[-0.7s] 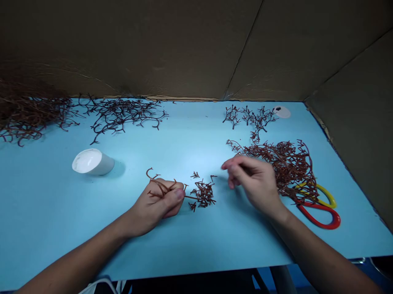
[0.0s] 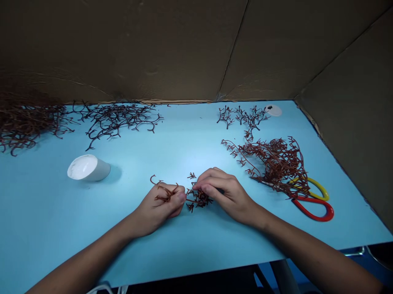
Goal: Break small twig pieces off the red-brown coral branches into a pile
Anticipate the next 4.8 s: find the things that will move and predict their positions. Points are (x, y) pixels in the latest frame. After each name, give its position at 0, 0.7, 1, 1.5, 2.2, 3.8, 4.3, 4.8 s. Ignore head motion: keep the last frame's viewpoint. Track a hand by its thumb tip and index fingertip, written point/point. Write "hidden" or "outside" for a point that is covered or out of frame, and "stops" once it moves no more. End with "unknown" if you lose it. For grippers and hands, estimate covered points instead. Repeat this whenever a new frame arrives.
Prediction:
red-brown coral branch with hooked stem: (170, 192) (168, 205) (162, 194) (171, 198) (154, 176) hidden hidden hidden
forked red-brown coral branch: (243, 157) (243, 157) (243, 157) (243, 157) (243, 157) (243, 157) (243, 157) (274, 141)
left hand: (191, 191)/(166, 215) (188, 201)/(167, 216) (180, 193)/(162, 215) (189, 199)/(168, 215) (161, 174)/(142, 199) unknown
right hand: (201, 188)/(193, 193) (204, 196)/(204, 197) (224, 164)/(220, 169) (195, 197)/(192, 198) (211, 175)/(207, 181) (282, 220)/(271, 197) (256, 176)/(241, 170) (281, 146)/(281, 146)

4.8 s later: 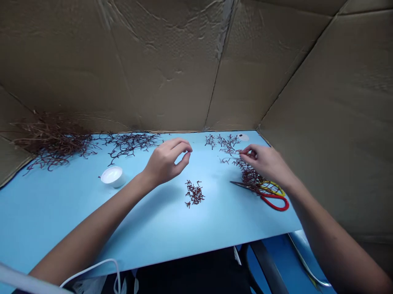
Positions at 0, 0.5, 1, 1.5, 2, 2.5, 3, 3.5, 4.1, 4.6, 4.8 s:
forked red-brown coral branch: (236, 153) (251, 146) (214, 172) (196, 172) (200, 177) (201, 179) (203, 182) (212, 173) (204, 178) stops
left hand: (187, 153)/(190, 155) (199, 152)/(201, 154) (202, 162)/(199, 157) (193, 172)/(191, 173) (198, 177)/(197, 180) (199, 177)/(193, 189) (195, 181)/(187, 195) (201, 188)/(198, 196) (202, 187)/(202, 197) (198, 184)/(195, 189) (194, 177)/(189, 192)
right hand: (241, 156)/(243, 157) (266, 136)/(271, 142) (218, 151)/(221, 159) (190, 175)/(192, 169) (195, 174)/(196, 179) (196, 176)/(198, 184) (200, 179)/(205, 187) (199, 172)/(203, 180) (198, 170)/(205, 180) (196, 175)/(197, 181) (193, 179)/(197, 187)

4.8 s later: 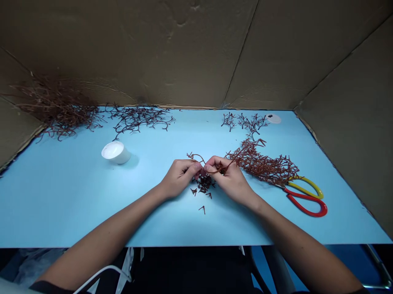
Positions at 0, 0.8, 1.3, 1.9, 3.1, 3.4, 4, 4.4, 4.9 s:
forked red-brown coral branch: (216, 167) (228, 165) (221, 170) (231, 171) (235, 166) (230, 178) (214, 158) (212, 156) (214, 162)
left hand: (202, 163)/(195, 180) (206, 170)/(204, 185) (205, 171)/(202, 170) (203, 168)/(192, 184) (213, 181)/(211, 168) (228, 196)/(224, 179) (206, 164)/(206, 167) (209, 165)/(204, 171) (206, 175)/(201, 175)
right hand: (201, 166)/(205, 176) (213, 156)/(221, 170) (206, 169)/(205, 175) (223, 156)/(232, 174) (229, 142)/(227, 158) (232, 147)/(222, 162) (210, 158)/(210, 160) (208, 163)/(205, 161) (205, 161)/(208, 166)

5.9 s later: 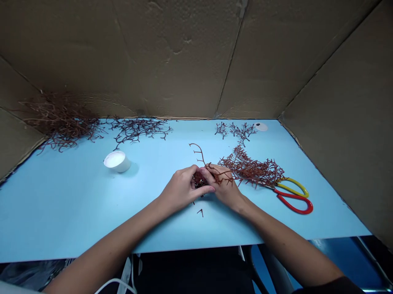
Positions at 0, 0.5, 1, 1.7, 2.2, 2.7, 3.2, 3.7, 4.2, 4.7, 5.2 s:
forked red-brown coral branch: (212, 171) (214, 176) (219, 164) (216, 164) (215, 174) (211, 171) (217, 164) (241, 156) (222, 161) (221, 163) (218, 160)
left hand: (213, 189)/(200, 183) (204, 183)/(204, 189) (215, 191)/(204, 197) (212, 190)/(205, 192) (207, 178)/(204, 182) (200, 179)/(202, 187) (205, 171)/(198, 187) (204, 165)/(193, 183) (205, 181)/(205, 185) (210, 182)/(205, 183) (209, 182)/(203, 195)
right hand: (200, 169)/(205, 182) (198, 171)/(206, 184) (207, 162)/(213, 181) (206, 160)/(213, 181) (201, 169)/(201, 180) (201, 167)/(208, 184) (210, 161)/(215, 182) (232, 146)/(240, 171) (213, 155)/(210, 172) (212, 156)/(209, 172) (212, 153)/(217, 173)

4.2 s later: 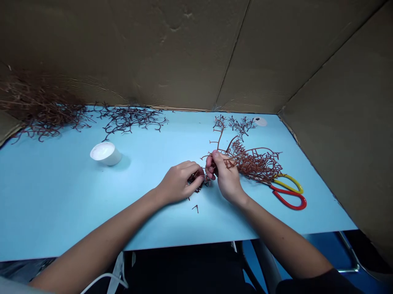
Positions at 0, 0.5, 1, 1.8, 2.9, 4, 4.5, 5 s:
forked red-brown coral branch: (222, 156) (220, 158) (217, 154) (213, 157) (201, 164) (207, 166) (217, 171) (228, 167)
left hand: (202, 176)/(202, 180) (207, 177)/(202, 178) (206, 178)/(199, 191) (199, 172)/(203, 175) (195, 162)/(193, 164) (203, 176)/(192, 185) (206, 180)/(186, 191) (206, 193)/(182, 200)
right hand: (213, 149)/(208, 167) (211, 151)/(207, 167) (212, 147)/(215, 168) (206, 153)/(210, 177) (217, 154)/(203, 161) (191, 177)/(203, 183) (212, 181)/(223, 189) (223, 180)/(235, 186)

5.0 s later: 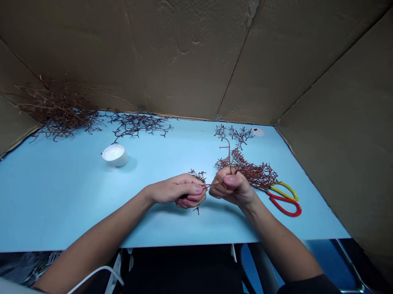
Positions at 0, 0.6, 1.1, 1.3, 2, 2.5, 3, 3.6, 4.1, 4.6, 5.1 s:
forked red-brown coral branch: (228, 170) (227, 161) (223, 161) (224, 163) (223, 158) (210, 165) (209, 170) (239, 157) (220, 160) (210, 168) (210, 167)
left hand: (209, 191)/(187, 198) (204, 180)/(201, 187) (207, 178)/(207, 173) (205, 174)/(204, 186) (204, 184)/(203, 183) (209, 184)/(206, 173) (204, 181)/(197, 192) (207, 175)/(195, 192) (203, 178)/(200, 187) (202, 175)/(196, 186) (203, 165)/(206, 178)
right hand: (224, 180)/(234, 187) (224, 162)/(234, 174) (213, 166)/(224, 175) (215, 164)/(227, 175) (222, 149)/(217, 160) (204, 163)/(200, 167) (197, 170)/(202, 179) (225, 150)/(224, 163) (213, 155)/(212, 158) (199, 172)/(195, 168) (199, 169)/(198, 165)

